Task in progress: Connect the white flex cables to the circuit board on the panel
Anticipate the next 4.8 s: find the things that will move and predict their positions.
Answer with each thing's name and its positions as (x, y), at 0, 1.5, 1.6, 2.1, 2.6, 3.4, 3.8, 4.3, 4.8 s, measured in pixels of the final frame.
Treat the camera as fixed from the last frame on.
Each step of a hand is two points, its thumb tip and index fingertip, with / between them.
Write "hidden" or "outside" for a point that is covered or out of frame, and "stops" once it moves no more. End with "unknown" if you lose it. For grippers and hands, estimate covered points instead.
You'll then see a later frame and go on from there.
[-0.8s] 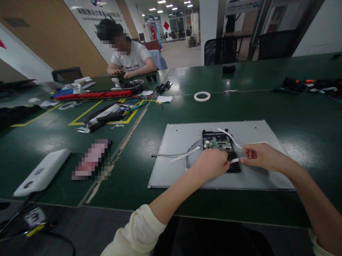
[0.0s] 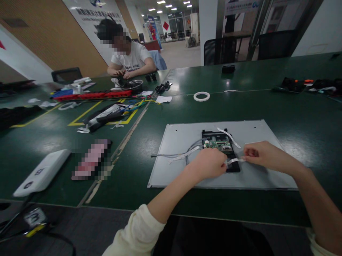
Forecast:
white flat strip: (184, 154) (181, 157) (181, 157) (182, 156) (163, 168) (194, 144) (192, 144) (198, 143) (207, 135)
left hand: (225, 165)/(220, 166) (194, 151)/(200, 148) (195, 150)/(200, 149) (194, 149)/(196, 149) (169, 153)/(166, 148) (190, 138)/(188, 136) (189, 138)/(187, 136) (190, 136)/(188, 136) (185, 154)/(194, 140)
right hand: (243, 159)/(248, 161) (246, 147)/(244, 152) (245, 146)/(242, 151) (224, 167)/(213, 156) (223, 168)/(212, 156) (211, 163)/(199, 158) (201, 171)/(194, 157) (212, 155)/(207, 153) (220, 142)/(214, 139)

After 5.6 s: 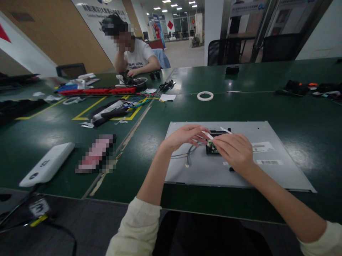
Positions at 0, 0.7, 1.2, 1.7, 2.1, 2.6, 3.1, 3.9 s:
gray metal display panel: (229, 155) (229, 155) (229, 155) (229, 155) (229, 155) (229, 155) (230, 156) (270, 146)
white flat strip: (209, 136) (200, 142) (196, 144) (196, 145) (196, 144) (197, 146) (195, 143) (195, 143)
left hand: (205, 129)/(210, 133) (197, 141)/(201, 138) (195, 139)/(199, 135) (196, 139)/(200, 137) (196, 139)/(196, 126) (192, 136)/(193, 136) (187, 128)/(188, 129) (187, 122)/(187, 124)
right hand: (219, 146)/(212, 143) (206, 155)/(201, 153) (204, 157)/(199, 154) (203, 159)/(198, 156) (199, 167)/(197, 162) (202, 168)/(201, 169) (199, 192)/(189, 178) (221, 141)/(218, 132)

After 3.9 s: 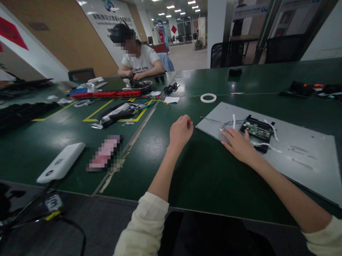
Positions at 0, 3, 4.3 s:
gray metal display panel: (273, 146) (315, 120) (315, 120)
green circuit board in black bracket: (258, 131) (258, 131) (293, 123)
white flat strip: (268, 146) hidden (293, 138)
left hand: (191, 123)/(191, 124) (199, 134)/(198, 135) (199, 133)/(198, 134)

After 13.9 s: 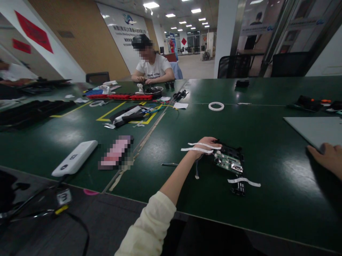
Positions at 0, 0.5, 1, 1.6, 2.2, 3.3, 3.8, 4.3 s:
gray metal display panel: (322, 132) hidden hidden (291, 148) (266, 151) (259, 152) (250, 154) (251, 155)
white flat strip: (244, 180) (244, 179) (245, 179) (247, 180) (250, 181) (251, 179) (257, 186) (247, 184)
left hand: (223, 146)/(220, 141) (223, 144)/(221, 142) (224, 144)/(222, 142) (225, 144)/(224, 142) (228, 144)/(226, 142) (227, 144)/(226, 141) (228, 146)/(227, 143) (224, 143)/(224, 141)

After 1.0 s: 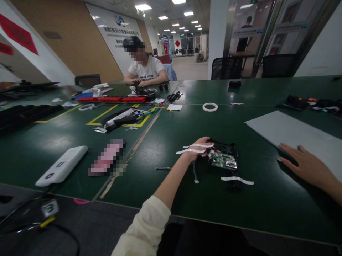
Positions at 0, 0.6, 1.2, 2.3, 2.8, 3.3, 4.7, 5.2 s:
gray metal display panel: hidden (280, 146) (257, 151) (252, 152) (244, 154) (244, 155) (242, 154) (235, 157)
green circuit board in black bracket: (223, 160) (225, 161) (227, 160) (226, 160) (226, 161) (224, 160) (224, 152) (223, 152)
white flat strip: (237, 179) (239, 180) (241, 181) (242, 179) (248, 186) (240, 184) (310, 129) (291, 132)
left hand: (217, 145)/(216, 143) (218, 145)/(217, 143) (220, 145)/(219, 143) (220, 145)/(219, 142) (221, 147)/(220, 144) (217, 144)/(217, 142) (215, 138)/(214, 136) (216, 138)/(215, 137)

